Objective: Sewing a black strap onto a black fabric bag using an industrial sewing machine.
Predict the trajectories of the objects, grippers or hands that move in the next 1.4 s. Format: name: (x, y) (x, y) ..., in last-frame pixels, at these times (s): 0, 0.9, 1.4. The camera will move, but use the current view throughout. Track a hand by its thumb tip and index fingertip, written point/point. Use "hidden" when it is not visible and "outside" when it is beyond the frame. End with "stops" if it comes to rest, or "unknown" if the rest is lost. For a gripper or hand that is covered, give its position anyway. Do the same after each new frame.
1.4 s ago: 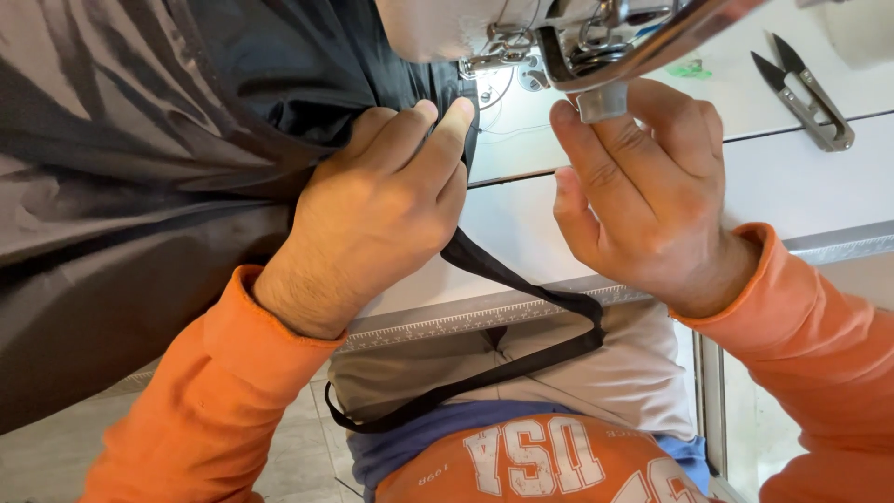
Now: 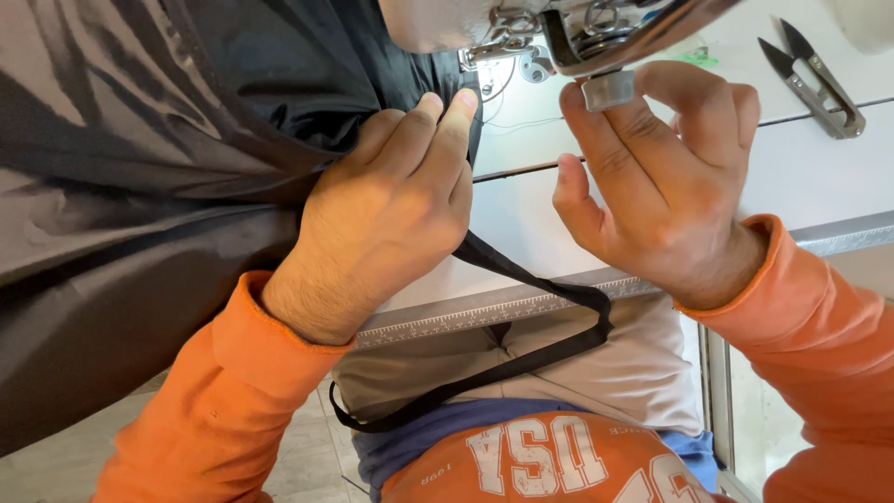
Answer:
black fabric bag: (198, 161) (206, 159) (173, 170)
left hand: (447, 145)/(446, 161) (455, 142)/(456, 132) (456, 128)/(449, 150)
right hand: (572, 148)/(568, 91) (575, 155)/(573, 99) (596, 138)/(578, 107)

